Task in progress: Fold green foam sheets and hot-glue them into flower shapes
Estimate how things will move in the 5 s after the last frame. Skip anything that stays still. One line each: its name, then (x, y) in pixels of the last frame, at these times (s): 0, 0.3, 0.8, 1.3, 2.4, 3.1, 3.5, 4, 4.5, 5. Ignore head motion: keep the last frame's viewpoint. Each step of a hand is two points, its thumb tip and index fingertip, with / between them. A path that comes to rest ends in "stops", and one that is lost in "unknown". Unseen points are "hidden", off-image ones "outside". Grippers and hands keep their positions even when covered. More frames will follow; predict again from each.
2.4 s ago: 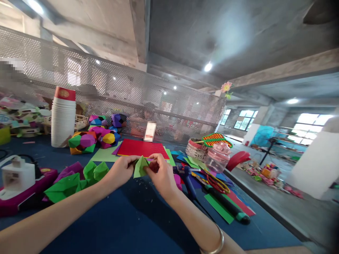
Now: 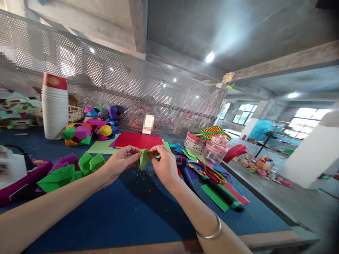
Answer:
light green folded triangular piece: (142, 159) (140, 155) (137, 160) (136, 162) (136, 165) (135, 166) (136, 165) (135, 164) (137, 161) (136, 160)
light green folded petal piece: (146, 156) (146, 151) (143, 157) (140, 157) (141, 160) (140, 161) (141, 159) (139, 159) (141, 157) (140, 156)
left hand: (143, 153)/(143, 152) (141, 151)/(144, 146) (144, 162)/(144, 156) (139, 158)/(141, 156) (138, 162)/(141, 157) (139, 165)/(140, 163) (141, 165)/(141, 162) (139, 162)/(142, 158) (143, 158)/(143, 156) (142, 158)/(143, 158)
right hand: (152, 153)/(150, 153) (146, 155)/(150, 152) (146, 160)/(148, 161) (143, 159)/(145, 163) (142, 161)/(144, 164) (143, 162)/(144, 165) (143, 162)/(145, 165) (142, 160)/(141, 162) (143, 159)/(144, 162) (142, 159)/(145, 163)

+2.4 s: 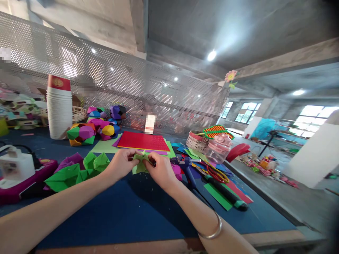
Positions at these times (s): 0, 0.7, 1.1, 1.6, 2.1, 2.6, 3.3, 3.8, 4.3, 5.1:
light green folded triangular piece: (139, 164) (138, 165) (139, 164) (138, 163) (140, 160) (139, 159) (143, 159) (139, 158) (138, 162) (140, 162)
light green folded petal piece: (144, 159) (143, 160) (144, 159) (142, 158) (144, 157) (143, 155) (153, 150) (145, 155) (142, 157) (144, 158)
left hand: (141, 161)/(144, 157) (142, 165)/(144, 162) (144, 164)/(144, 162) (142, 161)/(145, 158) (146, 158)/(146, 155) (145, 158)/(145, 157) (148, 157)/(146, 151) (140, 156)/(141, 152) (137, 159)/(130, 162) (145, 160)/(144, 158)
right hand: (145, 161)/(147, 164) (146, 161)/(147, 164) (146, 161)/(148, 164) (145, 159)/(144, 161) (146, 159)/(147, 161) (145, 159)/(148, 162) (158, 153)/(156, 158) (149, 161)/(139, 155) (144, 159)/(139, 164) (147, 159)/(145, 162)

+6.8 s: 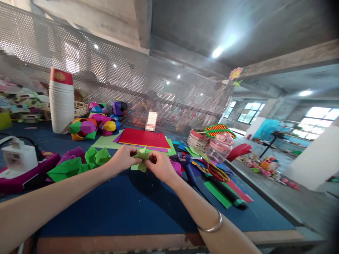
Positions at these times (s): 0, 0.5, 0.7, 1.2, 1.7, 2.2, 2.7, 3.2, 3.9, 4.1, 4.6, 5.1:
light green folded triangular piece: (140, 162) (141, 155) (140, 156) (140, 155) (140, 161) (140, 160) (140, 160) (139, 157) (143, 161) (143, 158) (147, 154) (146, 156)
light green folded petal piece: (144, 156) (146, 151) (145, 152) (144, 152) (144, 156) (144, 156) (144, 156) (144, 153) (146, 157) (146, 155) (151, 151) (151, 151)
left hand: (144, 160)/(140, 160) (146, 155)/(146, 154) (145, 155)/(146, 153) (144, 154)/(144, 154) (146, 155)/(148, 155) (144, 151)/(143, 155) (144, 152)/(145, 153) (142, 149)/(141, 152) (146, 153)/(145, 156) (144, 149)/(144, 153) (144, 153)/(152, 148) (148, 150)/(150, 151)
right hand: (145, 161)/(147, 162) (147, 153)/(150, 158) (146, 154)/(149, 159) (147, 155)/(149, 157) (145, 158)/(148, 159) (145, 157)/(147, 159) (147, 156)/(143, 152) (143, 157)/(145, 151) (150, 154)/(149, 150) (151, 153)/(152, 150) (151, 152)/(151, 152) (154, 152)/(153, 151)

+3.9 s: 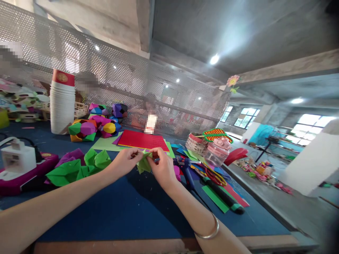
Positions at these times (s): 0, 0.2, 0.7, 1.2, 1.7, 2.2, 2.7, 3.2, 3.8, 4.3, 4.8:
light green folded triangular piece: (142, 164) (143, 161) (147, 157) (146, 159) (142, 160) (141, 160) (140, 157) (139, 165) stops
light green folded petal piece: (146, 160) (146, 158) (151, 153) (151, 154) (147, 156) (146, 157) (145, 154) (144, 160) (144, 157) (142, 160) (143, 160)
left hand: (146, 155)/(145, 159) (144, 152)/(144, 155) (144, 156)/(152, 151) (149, 153)/(150, 154) (149, 156)/(146, 156) (145, 159)/(143, 156) (143, 155)/(140, 153) (145, 157)/(146, 157) (145, 156)/(145, 155) stops
right hand: (150, 157)/(149, 153) (151, 156)/(152, 153) (151, 154)/(151, 155) (154, 155)/(153, 154) (148, 158)/(153, 161) (151, 150)/(148, 154) (145, 157)/(147, 159) (147, 163)/(149, 164) (148, 157)/(146, 154) (146, 158)/(141, 158) (147, 159)/(139, 159)

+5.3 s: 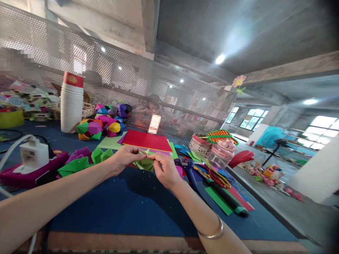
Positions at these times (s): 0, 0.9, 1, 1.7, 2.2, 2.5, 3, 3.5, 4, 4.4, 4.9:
light green folded petal piece: (148, 159) (147, 161) (147, 160) (148, 159) (148, 156) (148, 157) (150, 153) (149, 158) stops
left hand: (149, 156)/(148, 156) (147, 158)/(148, 157) (146, 159)/(147, 158) (145, 160)/(147, 158) (145, 161)/(148, 163) (144, 163)/(144, 166) (145, 153)/(143, 154) (147, 157)/(148, 156) (149, 158)/(149, 156) (150, 157)/(147, 160) (146, 158)/(147, 159)
right hand: (155, 161)/(144, 157) (150, 160)/(150, 162) (150, 160)/(151, 163) (151, 160)/(151, 163) (151, 161)/(150, 164) (151, 164)/(149, 166) (151, 156)/(153, 156) (152, 159)/(149, 160) (152, 160)/(149, 160) (152, 160)/(149, 159) (149, 161)/(150, 164)

